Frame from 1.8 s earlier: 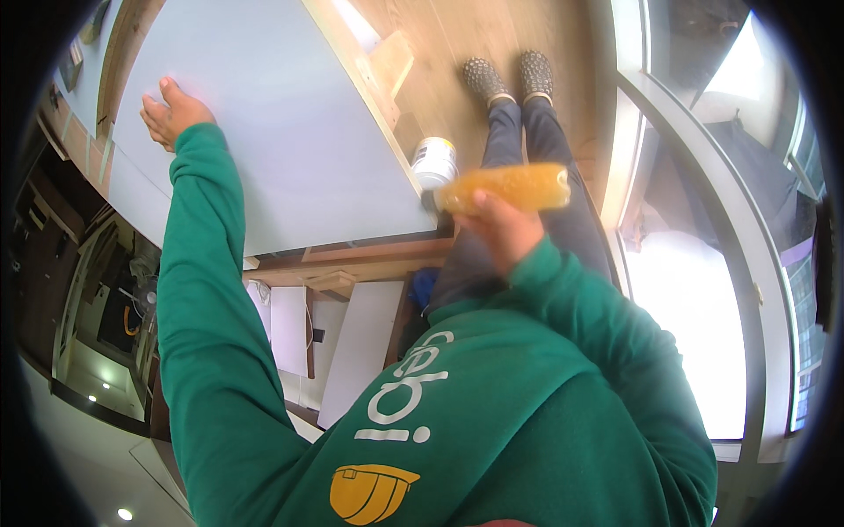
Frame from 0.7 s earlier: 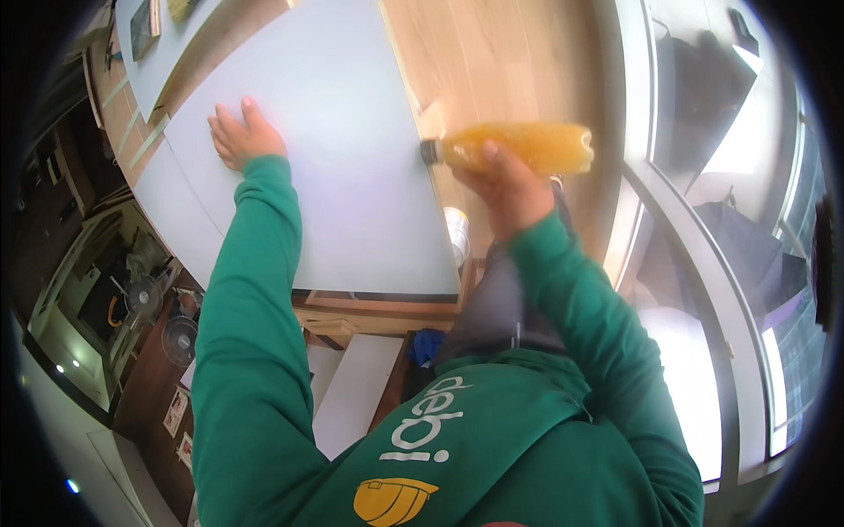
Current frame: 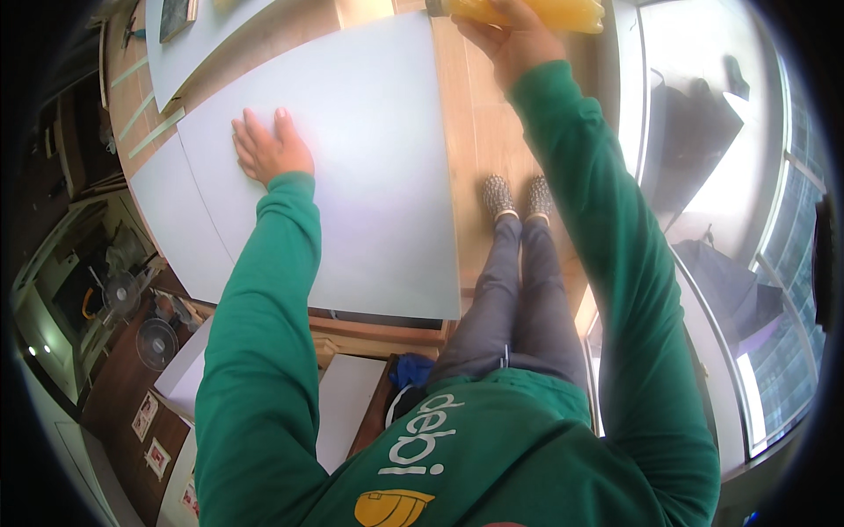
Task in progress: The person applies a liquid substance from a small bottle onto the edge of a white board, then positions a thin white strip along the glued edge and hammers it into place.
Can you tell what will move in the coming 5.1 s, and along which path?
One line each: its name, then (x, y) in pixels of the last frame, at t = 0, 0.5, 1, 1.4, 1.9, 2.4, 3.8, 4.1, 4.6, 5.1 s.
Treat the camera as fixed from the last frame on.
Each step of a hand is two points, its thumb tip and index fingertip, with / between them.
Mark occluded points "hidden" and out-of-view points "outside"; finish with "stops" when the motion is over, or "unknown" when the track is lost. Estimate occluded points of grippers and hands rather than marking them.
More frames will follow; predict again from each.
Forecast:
small bottle of amber glue: (525, 11) (518, 40) (525, 78) (520, 250) (520, 258) (522, 190) (515, 292) (515, 282) (503, 319) (570, 280)
right hand: outside (499, 35)/(494, 29) (503, 69)/(496, 58) (505, 248)/(503, 235) (504, 255)/(503, 243) (504, 187)/(495, 176) (502, 287)/(498, 276) (499, 281)/(496, 269) (487, 324)/(485, 315) (574, 273)/(555, 267)

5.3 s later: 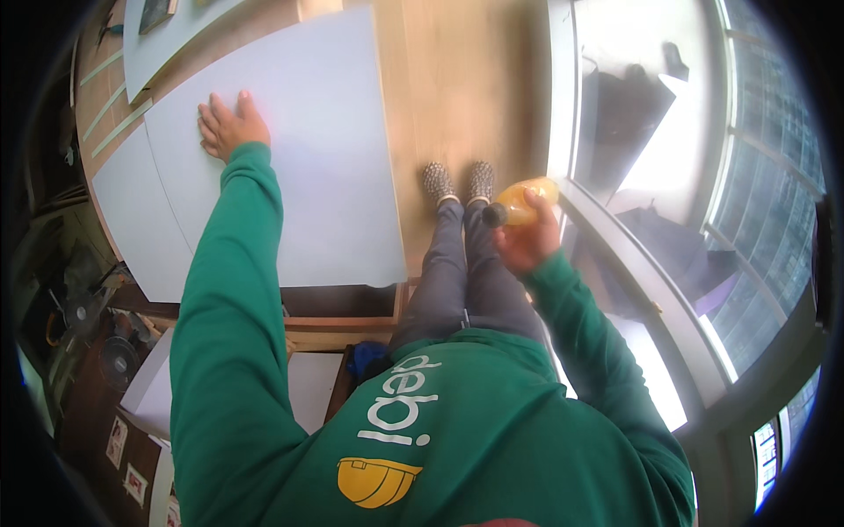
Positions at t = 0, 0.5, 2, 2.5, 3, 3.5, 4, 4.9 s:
small bottle of amber glue: (521, 203) (553, 179) hidden hidden hidden hidden hidden hidden
right hand: (532, 191)/(508, 192) (572, 154)/(549, 169) unknown

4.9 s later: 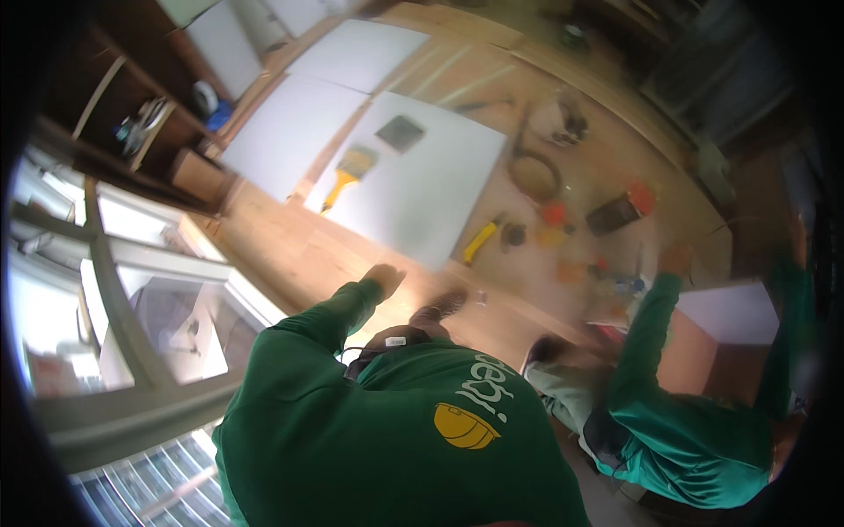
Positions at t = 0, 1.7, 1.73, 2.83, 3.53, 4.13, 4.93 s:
left hand: (407, 276)/(393, 282) (315, 323)/(313, 312) (311, 325)/(310, 315) (267, 330)/(264, 317) (223, 260)/(222, 257) (213, 234)/(215, 236) (221, 172)/(223, 175)
right hand: (661, 248)/(668, 252) (155, 328)/(148, 308) (148, 337)/(141, 316) (442, 300)/(447, 314) (339, 262)/(346, 271) (314, 268)/(316, 275) (273, 284)/(274, 291)

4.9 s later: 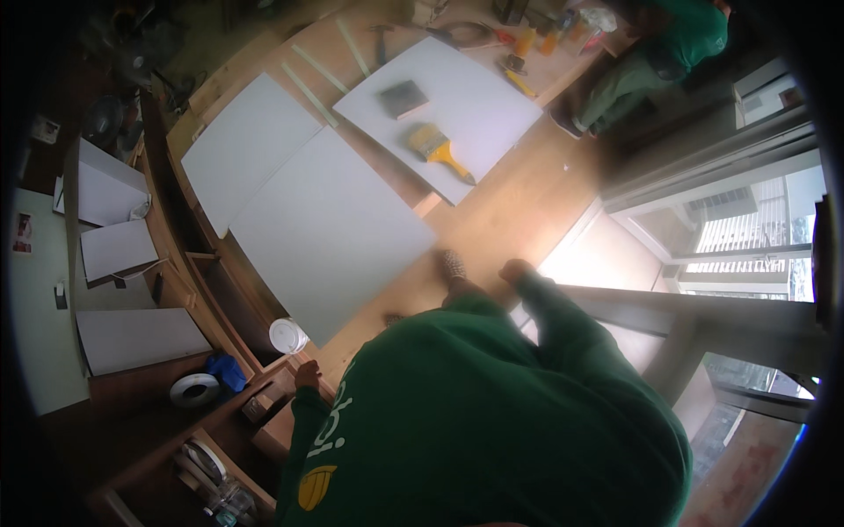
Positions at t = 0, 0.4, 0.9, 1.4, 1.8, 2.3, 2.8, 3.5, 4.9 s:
yellow paintbrush: (439, 152) (439, 152) (438, 128) stops
white board panel: (442, 116) (442, 116) (442, 116) (442, 116) (442, 116) (433, 119) (425, 124) (434, 130) (438, 121)
left hand: (321, 361)/(323, 360) (357, 376)/(354, 376) (391, 331)/(380, 331) (385, 330)/(376, 329) (385, 328)/(377, 329) (408, 251)/(408, 253) (416, 189)/(408, 197) (429, 193)/(424, 203) (328, 134)/(323, 136)
right hand: (505, 277)/(509, 281) (447, 186)/(456, 179) (466, 135)/(469, 122) (497, 155)/(498, 160) (495, 153)/(495, 158) (510, 122)/(514, 111) (497, 121)/(505, 115) (510, 127)/(515, 125) (571, 236)/(574, 235)

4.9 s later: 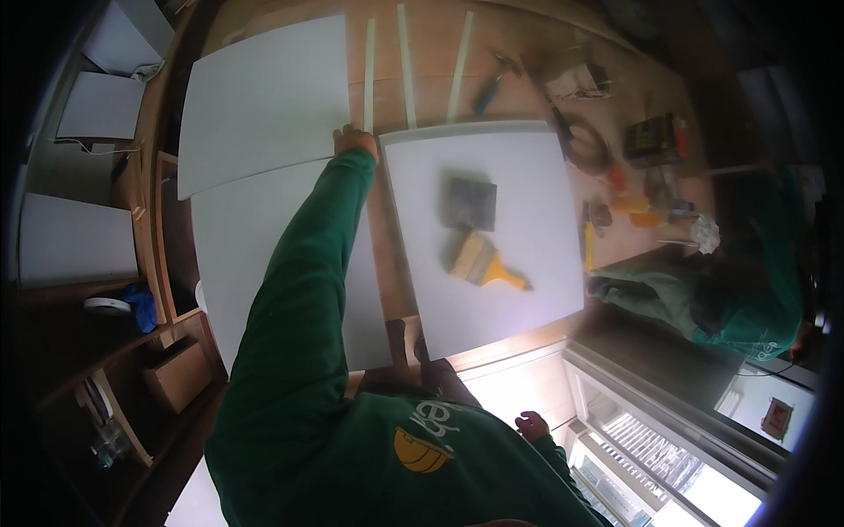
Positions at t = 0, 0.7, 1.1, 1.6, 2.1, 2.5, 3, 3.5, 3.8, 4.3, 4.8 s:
thin white edging strip: (369, 74) (404, 100) (443, 172) (594, 307) (638, 346) (616, 349) (566, 303) (591, 337) (620, 341) (636, 328) (576, 380)
left hand: (369, 151)/(363, 146) (377, 134)/(378, 136) (454, 245)/(455, 238) (593, 404)/(597, 389) (637, 416)/(643, 394) (676, 383)/(671, 370) (673, 323)/(671, 296) (695, 411)/(719, 366) (702, 418)/(720, 383) (706, 292)/(657, 313) (595, 416)/(623, 397)
right hand: (515, 421)/(520, 417) (512, 406)/(514, 401) (505, 336)/(500, 324) (597, 403)/(589, 398) (632, 423)/(625, 418) (610, 423)/(601, 424) (588, 379)/(588, 372) (654, 378)/(652, 372) (645, 420)/(649, 394) (637, 410)/(619, 406) (594, 409)/(593, 394)

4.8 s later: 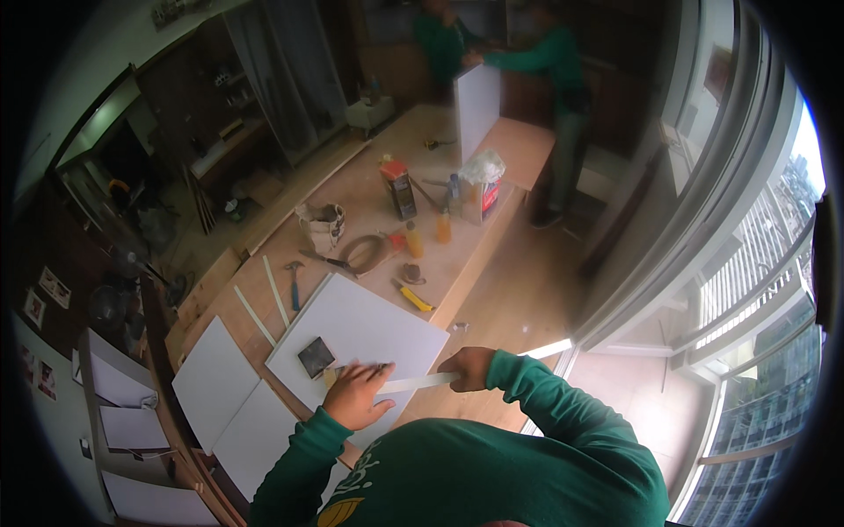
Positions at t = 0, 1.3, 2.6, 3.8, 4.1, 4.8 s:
thin white edging strip: (411, 383) (358, 344) (371, 366) (409, 390) (409, 414) (433, 388)
left hand: (387, 393)/(387, 363) (306, 394)/(303, 391) (329, 389)/(330, 394) (387, 420)/(386, 425) (387, 423)/(385, 430) (359, 448)/(357, 446)
right hand: (456, 385)/(447, 377) (535, 292)/(537, 297) (501, 360)/(498, 349) (432, 378)/(432, 365) (432, 412)/(433, 409) (475, 402)/(478, 402)

